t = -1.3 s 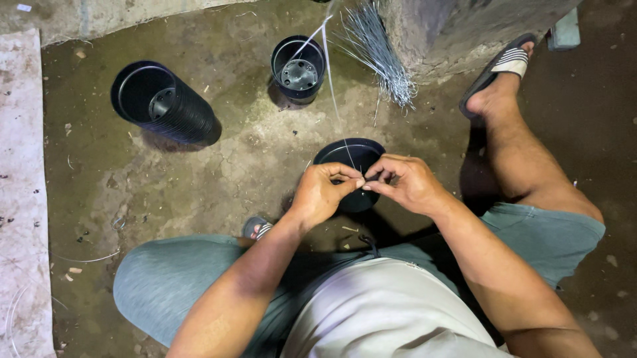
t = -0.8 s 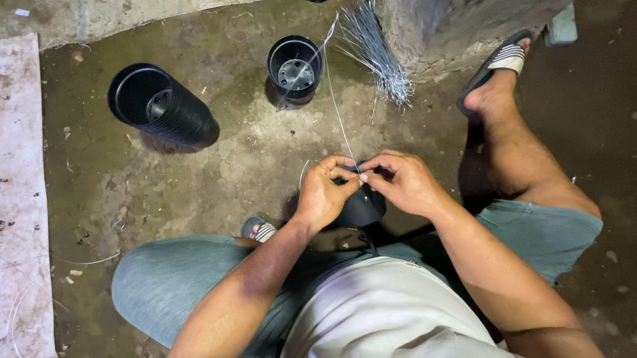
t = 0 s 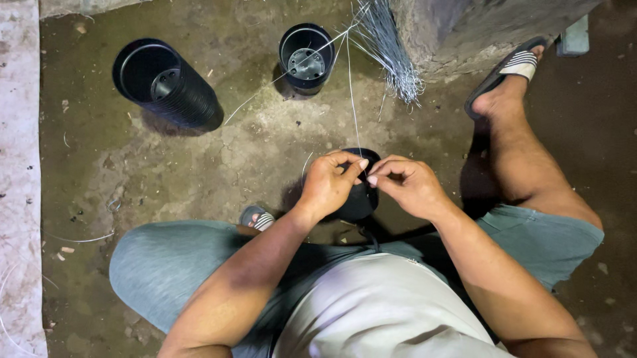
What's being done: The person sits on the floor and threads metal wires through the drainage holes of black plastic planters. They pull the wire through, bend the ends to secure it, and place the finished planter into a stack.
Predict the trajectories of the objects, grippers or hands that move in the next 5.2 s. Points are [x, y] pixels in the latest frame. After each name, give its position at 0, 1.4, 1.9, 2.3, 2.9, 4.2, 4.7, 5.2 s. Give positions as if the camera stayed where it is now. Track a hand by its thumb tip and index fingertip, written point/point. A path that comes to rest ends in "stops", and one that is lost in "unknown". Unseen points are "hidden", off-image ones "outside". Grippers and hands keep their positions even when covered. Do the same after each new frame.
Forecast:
black plastic planter: [353, 189] [361, 197] [375, 187] [378, 193] [375, 180] [366, 172] [363, 185] [364, 195]
metal wire hanger: [350, 85] [371, 77] [410, 70] [396, 63] [368, 100] [363, 76] [349, 88] [376, 93]
left hand: [365, 164]/[364, 165] [374, 173]/[373, 162] [293, 112]/[282, 85] [321, 137]/[319, 134] [360, 159]/[363, 161] [360, 165]/[364, 158] [369, 165]/[365, 156] [370, 175]/[371, 173]
right hand: [374, 181]/[373, 179] [380, 191]/[379, 191] [409, 189]/[406, 189] [422, 184]/[419, 186] [416, 151]/[408, 143] [384, 157]/[387, 157] [373, 171]/[380, 168] [375, 181]/[380, 174]

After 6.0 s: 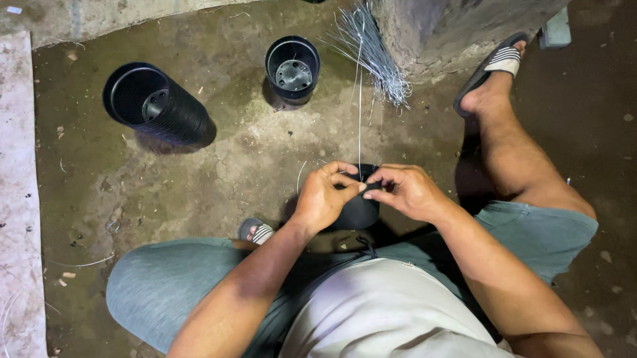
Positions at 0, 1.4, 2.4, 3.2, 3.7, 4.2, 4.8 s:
black plastic planter: [356, 202] [354, 216] [355, 226] [337, 201] [339, 189] [332, 165] [322, 169]
metal wire hanger: [360, 104] [350, 111] [377, 135] [319, 120] [328, 149] [342, 143] [293, 118]
left hand: [360, 187]/[355, 178] [361, 183]/[359, 183] [368, 191]/[370, 190] [323, 132]/[308, 115] [328, 145]/[329, 137] [336, 151]/[338, 140] [289, 123]/[291, 109]
right hand: [367, 197]/[370, 184] [364, 196]/[369, 194] [371, 214]/[368, 207] [346, 228]/[350, 222] [345, 218]/[343, 217] [370, 192]/[369, 172] [346, 196]/[340, 188]

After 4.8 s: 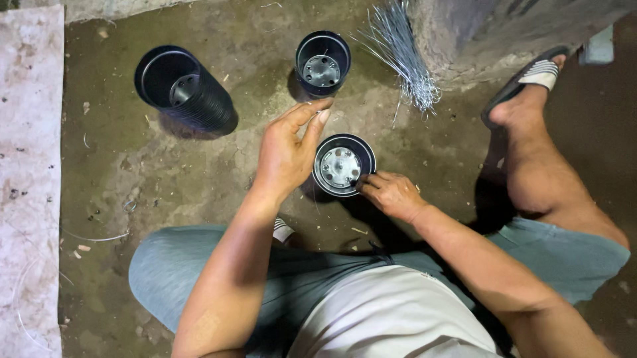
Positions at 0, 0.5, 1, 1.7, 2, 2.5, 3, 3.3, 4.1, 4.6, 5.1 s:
black plastic planter: [344, 165] [342, 96] [319, 57] [318, 63] stops
metal wire hanger: hidden hidden hidden hidden hidden [440, 85] [431, 122] [364, 123] [303, 126] [307, 145] [331, 113]
left hand: [325, 116]/[328, 101] [287, 93]/[251, 52] [267, 89]/[234, 49] [288, 102]/[265, 62] [294, 110]/[279, 69] [306, 121]/[294, 91] [354, 157]/[353, 151] [368, 155]/[379, 151] [290, 109]/[300, 103] [270, 98]/[278, 91] [320, 117]/[328, 117]
right hand: [366, 195]/[361, 187] [355, 134]/[352, 126] [328, 86]/[329, 81] [367, 105]/[366, 98] [415, 88]/[421, 77] [450, 73]/[451, 70] [438, 125]/[438, 122] [373, 184]/[373, 179] [364, 211]/[364, 202] [364, 225]/[363, 218] [370, 175]/[367, 167]

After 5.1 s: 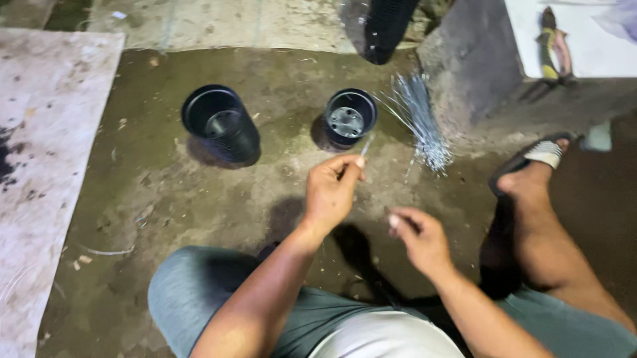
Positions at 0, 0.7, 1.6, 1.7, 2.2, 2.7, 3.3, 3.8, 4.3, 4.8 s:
metal wire hanger: [365, 159] [401, 191] [394, 197] [392, 200] [378, 209] [399, 195] [412, 179] [395, 176] [410, 167] [392, 150]
left hand: [359, 162]/[365, 162] [398, 196]/[402, 199] [398, 199]/[401, 200] [402, 202]/[404, 202] [404, 206]/[404, 202] [395, 193]/[401, 184] [376, 202]/[378, 192] [383, 195]/[391, 178] [412, 224]/[412, 223] [397, 208]/[399, 205]
right hand: [393, 220]/[389, 212] [411, 187]/[408, 189] [412, 201]/[405, 185] [411, 203]/[405, 194] [415, 206]/[413, 198] [404, 187]/[414, 187] [470, 157]/[489, 142] [416, 194]/[414, 189] [411, 179]/[402, 178] [402, 223]/[398, 224]

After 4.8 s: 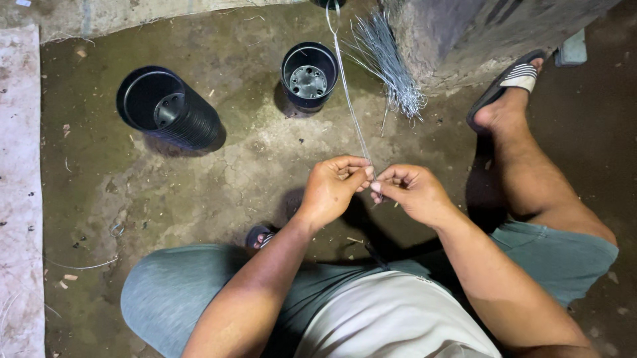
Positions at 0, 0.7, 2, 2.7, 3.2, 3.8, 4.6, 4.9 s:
metal wire hanger: [352, 109] [337, 133] [321, 159] [329, 163] [325, 163] [324, 160] [329, 155] [336, 161]
left hand: [368, 171]/[371, 167] [365, 170]/[369, 165] [326, 141]/[328, 129] [321, 139]/[328, 132] [324, 140]/[328, 131] [327, 143]/[332, 137] [329, 154]/[328, 145] [337, 159]/[333, 149]
right hand: [377, 185]/[373, 187] [378, 194]/[376, 198] [399, 194]/[395, 188] [399, 202]/[395, 206] [406, 194]/[401, 190] [373, 223]/[368, 218] [388, 191]/[388, 190] [390, 202]/[388, 199]

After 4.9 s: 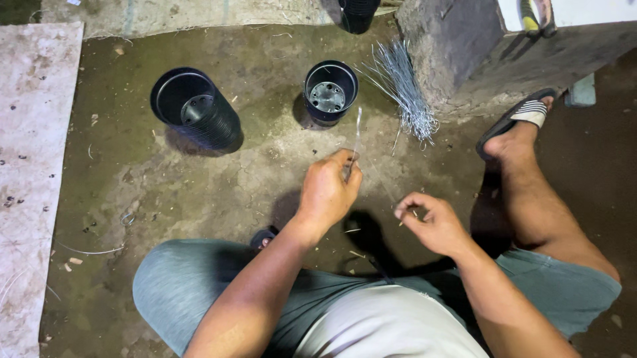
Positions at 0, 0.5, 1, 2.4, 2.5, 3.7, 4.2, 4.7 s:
metal wire hanger: [354, 169] [390, 172] [388, 171] [362, 154] [351, 164] [333, 165] [372, 163] [418, 160]
left hand: [357, 166]/[354, 157] [379, 190]/[380, 171] [377, 176]/[379, 170] [360, 144]/[363, 133] [345, 135]/[346, 124] [306, 117]/[310, 115] [350, 135]/[345, 130] [223, 104]/[210, 99]
right hand: [401, 215]/[400, 212] [399, 154]/[391, 157] [402, 149]/[398, 153] [372, 145]/[375, 114] [371, 159]/[370, 132] [372, 226]/[377, 221] [392, 215]/[391, 209] [397, 204]/[398, 200]

